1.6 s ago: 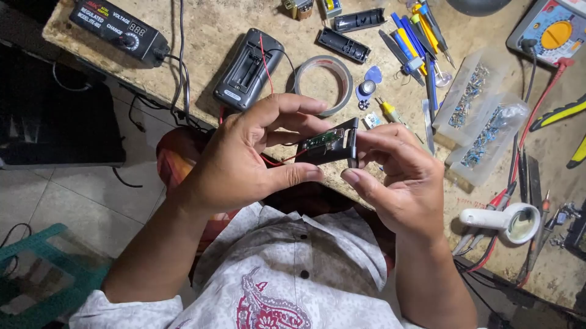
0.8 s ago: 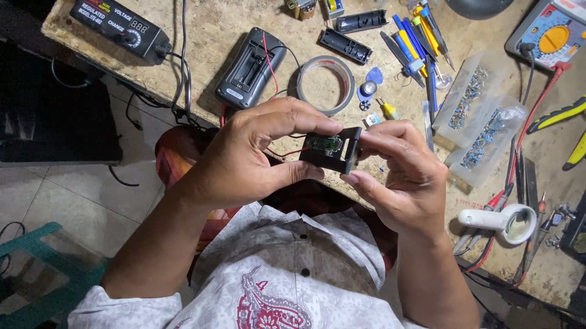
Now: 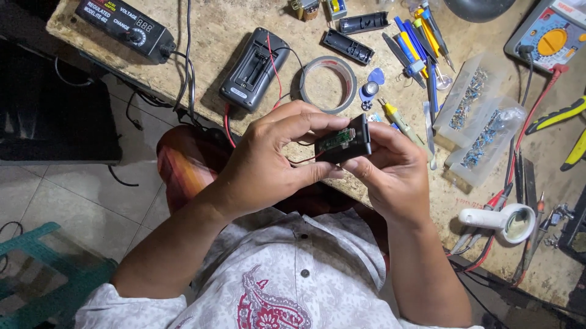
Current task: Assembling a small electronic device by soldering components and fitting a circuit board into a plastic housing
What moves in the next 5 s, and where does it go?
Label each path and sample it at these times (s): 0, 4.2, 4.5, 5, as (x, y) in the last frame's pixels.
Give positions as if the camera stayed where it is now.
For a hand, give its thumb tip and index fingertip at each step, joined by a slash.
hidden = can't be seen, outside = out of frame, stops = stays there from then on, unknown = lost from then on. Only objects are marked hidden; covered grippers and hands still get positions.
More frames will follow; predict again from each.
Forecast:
black plastic battery cover: (344, 143) (320, 133) (330, 141) (336, 144)
small green circuit board with wires: (336, 140) (314, 135) (326, 145) (332, 150)
left hand: (343, 168)/(345, 123) (303, 145)/(302, 125) (319, 154)/(324, 127) (319, 152)/(328, 141)
right hand: (350, 163)/(358, 129) (327, 153)/(328, 146) (336, 154)/(336, 145) (337, 154)/(337, 146)

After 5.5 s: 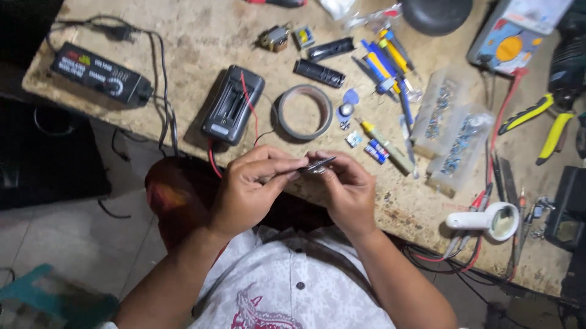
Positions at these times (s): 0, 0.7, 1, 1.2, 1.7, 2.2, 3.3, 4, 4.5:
black plastic battery cover: (318, 164) (311, 155) (312, 155) (312, 155) (314, 162) (305, 165) (293, 130) (253, 114) (231, 107)
small green circuit board with wires: (317, 169) hidden hidden hidden hidden (310, 169) (292, 137) (260, 120) (238, 114)
left hand: (299, 168)/(307, 161) (294, 172)/(293, 168) (297, 176)/(293, 170) (296, 177)/(293, 169) (295, 177)/(292, 173) (282, 171)/(288, 166) (268, 148)/(284, 132) (247, 143)/(253, 131) (224, 137)/(234, 125)
right hand: (317, 165)/(318, 153) (313, 161)/(315, 149) (311, 163)/(313, 151) (311, 165)/(312, 154) (316, 169)/(315, 162) (320, 169)/(324, 155) (313, 127)/(321, 105) (273, 139)/(276, 117) (245, 154)/(257, 111)

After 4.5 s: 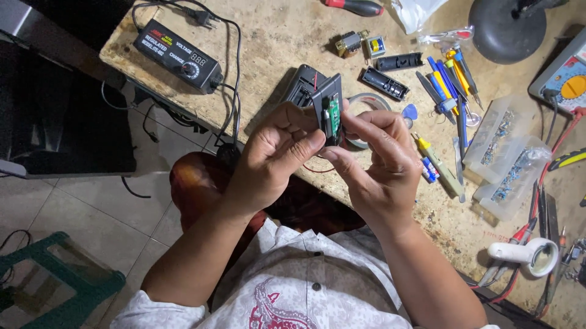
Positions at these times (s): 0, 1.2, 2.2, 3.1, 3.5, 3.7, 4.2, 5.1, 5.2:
black plastic battery cover: (328, 108) (324, 123) (302, 129) (305, 127) (310, 127) (310, 117) (328, 125) (334, 144) (334, 146)
small green circuit board with wires: (333, 116) (332, 134) (312, 141) (315, 139) (320, 137) (319, 131) (337, 138) (343, 144) (343, 145)
left hand: (320, 136)/(331, 126) (329, 160)/(313, 102) (298, 149)/(317, 124) (301, 144)/(317, 128) (304, 145)/(306, 169) (305, 136)/(325, 113) (329, 161)/(335, 114) (328, 178)/(324, 126) (329, 177)/(324, 127)
right hand: (328, 154)/(347, 115) (333, 164)/(344, 129) (311, 153)/(318, 133) (318, 152)/(319, 131) (325, 152)/(327, 135) (323, 155)/(328, 124) (342, 158)/(345, 136) (341, 173)/(352, 145) (337, 180)/(350, 146)

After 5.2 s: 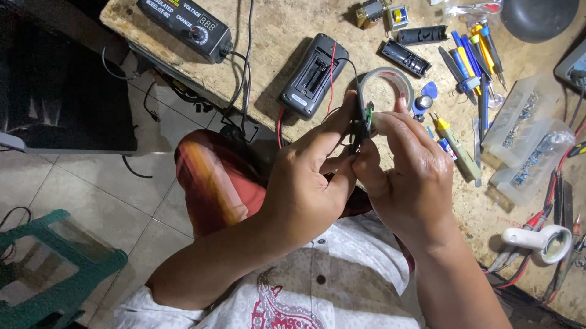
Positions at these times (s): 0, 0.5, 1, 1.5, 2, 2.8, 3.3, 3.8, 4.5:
black plastic battery cover: (359, 119) (370, 108) (383, 113) (395, 97) (403, 101) (390, 103) (395, 102) (404, 105) (402, 107)
small green circuit board with wires: (368, 119) (387, 106) (402, 114) (436, 125) (410, 128) (402, 119) (405, 116) (411, 125) (406, 126)
left hand: (351, 154)/(351, 97) (366, 146)/(377, 103) (378, 128)/(343, 149) (397, 104)/(416, 94) (398, 120)/(421, 96) (382, 123)/(404, 107) (386, 122)/(408, 115) (399, 127)/(425, 108) (398, 131)/(425, 111)
right hand: (362, 155)/(375, 121) (392, 133)/(386, 120) (415, 132)/(402, 126) (439, 147)/(441, 135) (403, 145)/(424, 137) (399, 140)/(421, 133) (401, 140)/(424, 135) (404, 145)/(426, 138) (405, 145)/(418, 142)

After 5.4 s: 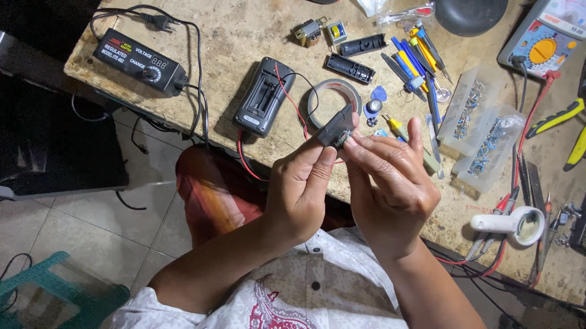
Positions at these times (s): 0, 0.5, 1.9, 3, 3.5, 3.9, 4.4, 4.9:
black plastic battery cover: (335, 128) (362, 148) (351, 158) (354, 147) (353, 154) (356, 174) (362, 184) (335, 154)
small green circuit board with wires: (343, 139) hidden hidden (360, 154) (360, 158) (363, 171) (355, 166) (346, 160)
left hand: (331, 150)/(352, 119) (345, 166)/(362, 131) (341, 174)/(351, 144) (353, 176)/(351, 137) (350, 180)/(348, 140) (352, 188)/(346, 152) (351, 191)/(354, 160) (341, 183)/(333, 143)
right hand: (347, 150)/(347, 151) (359, 151)/(367, 157) (351, 160)/(354, 170) (361, 172)/(365, 146) (362, 173)/(363, 153) (369, 178)/(364, 159) (364, 177)/(364, 169) (354, 172)/(357, 160)

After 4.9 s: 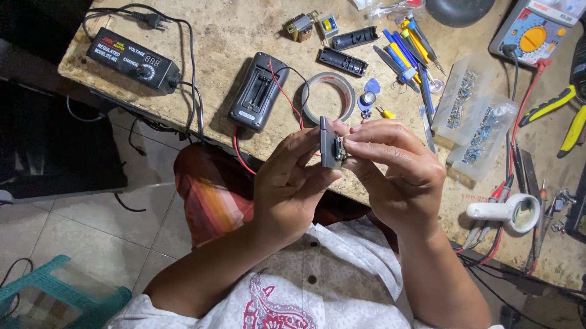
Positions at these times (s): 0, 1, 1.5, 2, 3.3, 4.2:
black plastic battery cover: (328, 143) (319, 137) (333, 178) (347, 173) (364, 188) (368, 167)
small green circuit board with wires: (340, 149) (332, 145) (337, 157) (345, 152) (362, 175) (361, 158)
left hand: (335, 172)/(326, 132) (337, 169)/(319, 127) (336, 179)/(317, 160) (324, 160)/(334, 154) (353, 182)/(356, 182) (345, 166)/(351, 165)
right hand: (347, 161)/(350, 149) (347, 160)/(344, 146) (353, 175)/(352, 160) (357, 155)/(353, 152) (376, 181)/(377, 171) (385, 191)/(395, 173)

